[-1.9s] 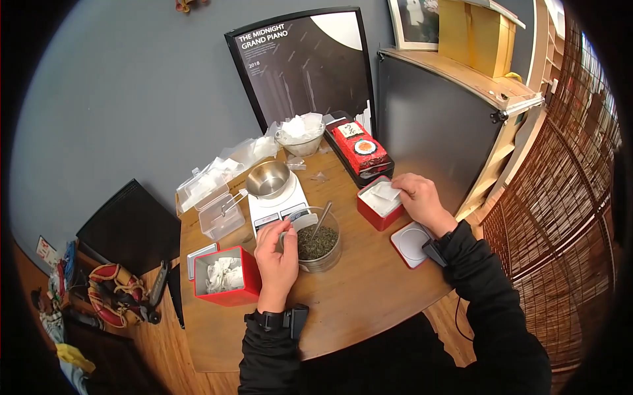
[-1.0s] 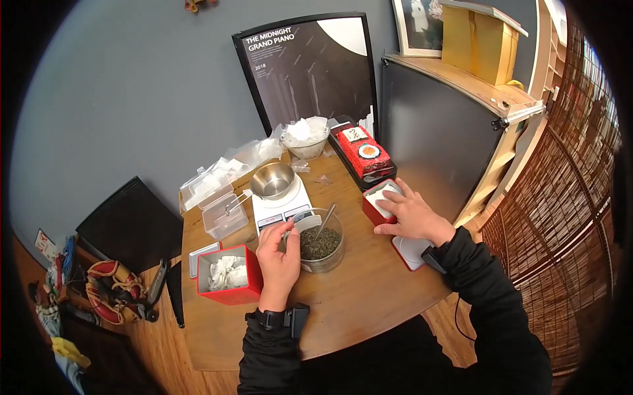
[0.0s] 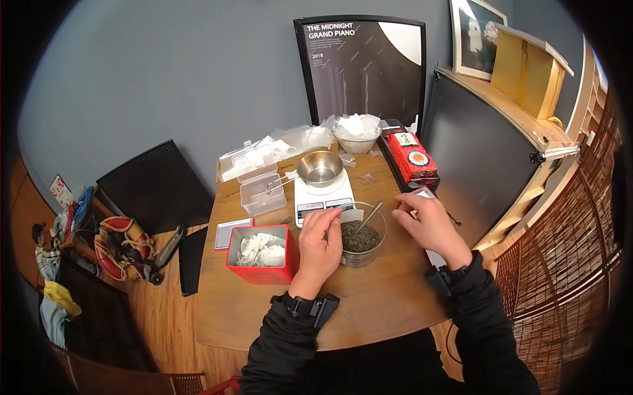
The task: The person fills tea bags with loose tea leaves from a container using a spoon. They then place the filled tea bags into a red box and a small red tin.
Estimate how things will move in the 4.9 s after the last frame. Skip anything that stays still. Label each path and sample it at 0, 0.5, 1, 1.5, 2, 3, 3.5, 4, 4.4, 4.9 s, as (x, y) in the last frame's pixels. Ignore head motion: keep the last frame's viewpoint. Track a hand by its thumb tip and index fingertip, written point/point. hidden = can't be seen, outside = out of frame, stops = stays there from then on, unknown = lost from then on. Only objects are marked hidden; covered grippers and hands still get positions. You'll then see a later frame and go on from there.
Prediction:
metal spoon: (367, 219) (366, 222) (370, 216) (373, 219) (362, 228) (363, 225) (384, 208) stops
white tea bag: hidden hidden hidden hidden hidden (264, 232) (286, 227) (367, 233) (377, 218) (371, 222)
left hand: (335, 221)/(339, 211) (338, 220)/(340, 209) (273, 234)/(269, 226) (268, 250)/(263, 234) (262, 240)/(262, 236) (247, 229)/(247, 230) (260, 222)/(261, 224) (345, 225)/(347, 225) (348, 220)/(347, 208) (358, 234)/(351, 219)
right hand: (398, 215)/(400, 201) (373, 211)/(377, 213) (386, 199)/(384, 203) (391, 203)/(390, 204) (383, 208)/(382, 211) (383, 207)/(381, 212) (390, 204)/(396, 194) (378, 240)/(373, 216) (387, 220)/(381, 208) (382, 222)/(377, 211)

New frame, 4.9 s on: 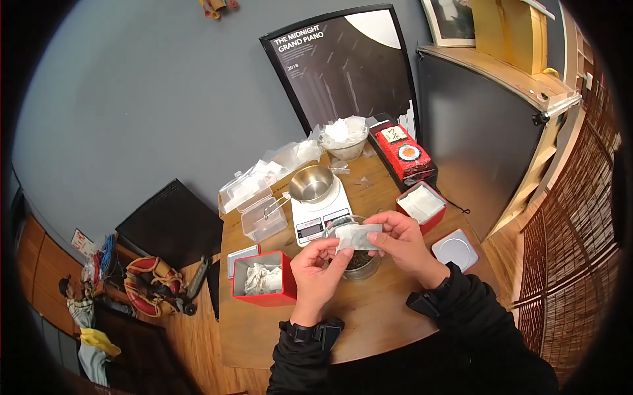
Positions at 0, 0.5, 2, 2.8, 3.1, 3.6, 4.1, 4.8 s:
white tea bag: (358, 237) (359, 240) (362, 234) (347, 246) (349, 246) (346, 245) stops
left hand: (345, 251)/(337, 238) (341, 248)/(341, 236) (345, 262)/(336, 249) (343, 247)/(337, 232) (342, 247)/(341, 238) (336, 245)/(336, 234) (334, 245)/(335, 236) (329, 244)/(333, 235)
right hand: (368, 236)/(364, 224) (369, 240)/(362, 227) (369, 227)/(368, 217) (353, 246)/(348, 234) (354, 244)/(352, 230) (358, 241)/(357, 235) (364, 247)/(364, 234) (358, 252)/(354, 225)

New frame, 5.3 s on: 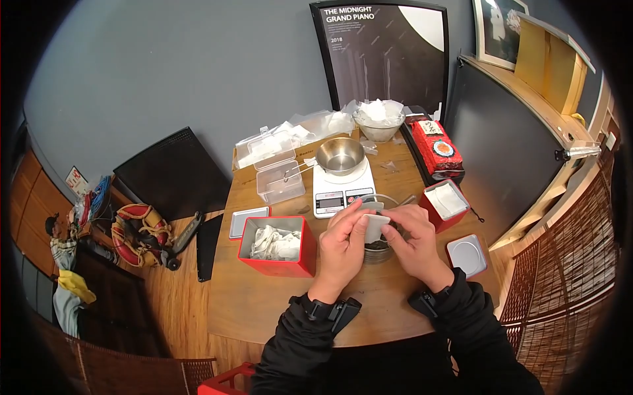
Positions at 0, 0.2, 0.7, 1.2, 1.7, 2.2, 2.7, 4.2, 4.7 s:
white tea bag: (375, 227) (377, 227) (377, 227) (371, 225) (367, 222) (364, 218) (367, 219) stops
left hand: (361, 219)/(366, 211) (368, 219)/(372, 213) (374, 225)/(371, 220) (368, 221)/(363, 217) (365, 220)/(359, 218) (364, 218)/(361, 217) (356, 216)/(356, 215) (357, 215)/(354, 215) (362, 217)/(357, 216)

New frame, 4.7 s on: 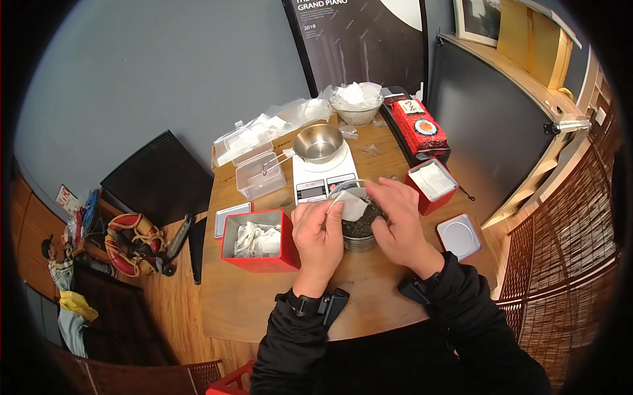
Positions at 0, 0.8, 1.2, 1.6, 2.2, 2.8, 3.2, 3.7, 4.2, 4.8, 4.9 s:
white tea bag: (351, 206) (354, 211) (342, 204) (341, 195) (376, 197) (437, 171) (432, 178) (430, 176) (429, 175) (424, 172) (424, 175)
left hand: (341, 205)/(336, 205) (339, 205)/(336, 205) (331, 204)/(329, 203) (321, 205)/(316, 198) (366, 223)/(354, 213) (355, 218)/(341, 204) (348, 217)/(338, 203) (346, 216)/(336, 205) (344, 215)/(336, 204) (340, 230)/(339, 228) (301, 234)/(298, 228)
right hand: (380, 218)/(365, 196) (383, 220)/(368, 188) (385, 216)/(375, 185) (370, 220)/(373, 203) (380, 209)/(379, 199) (452, 167)/(451, 163) (439, 175)/(439, 169) (437, 173)/(436, 171) (441, 175)/(435, 168) (430, 186)/(421, 183) (434, 182)/(425, 178)

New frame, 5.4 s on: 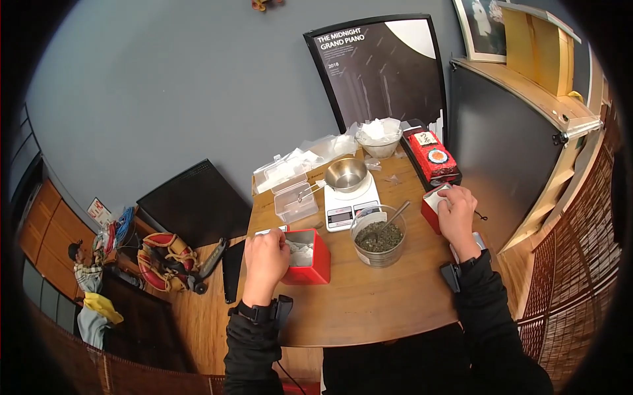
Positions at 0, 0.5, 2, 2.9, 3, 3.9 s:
left hand: (282, 243)/(281, 243) (288, 244)/(289, 243) (377, 231)/(370, 205) (382, 238)/(378, 229) (381, 237)/(378, 229) (372, 237)/(374, 228)
right hand: (445, 201)/(442, 195) (440, 204)/(438, 198) (398, 235)/(392, 216) (401, 235)/(391, 222) (401, 236)/(391, 222) (397, 239)/(389, 225)

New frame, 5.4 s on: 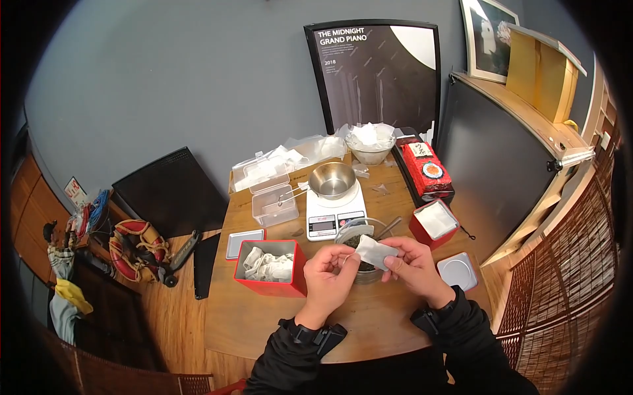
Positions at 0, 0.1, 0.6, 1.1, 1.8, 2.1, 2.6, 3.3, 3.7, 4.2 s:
right hand: (386, 261)/(378, 244) (386, 261)/(378, 244) (386, 262)/(378, 247) (386, 262)/(378, 247) (389, 257)/(380, 245) (390, 253)/(383, 240) (385, 266)/(386, 235) (388, 251)/(388, 239) (384, 245)/(387, 239) (374, 248)/(378, 243)

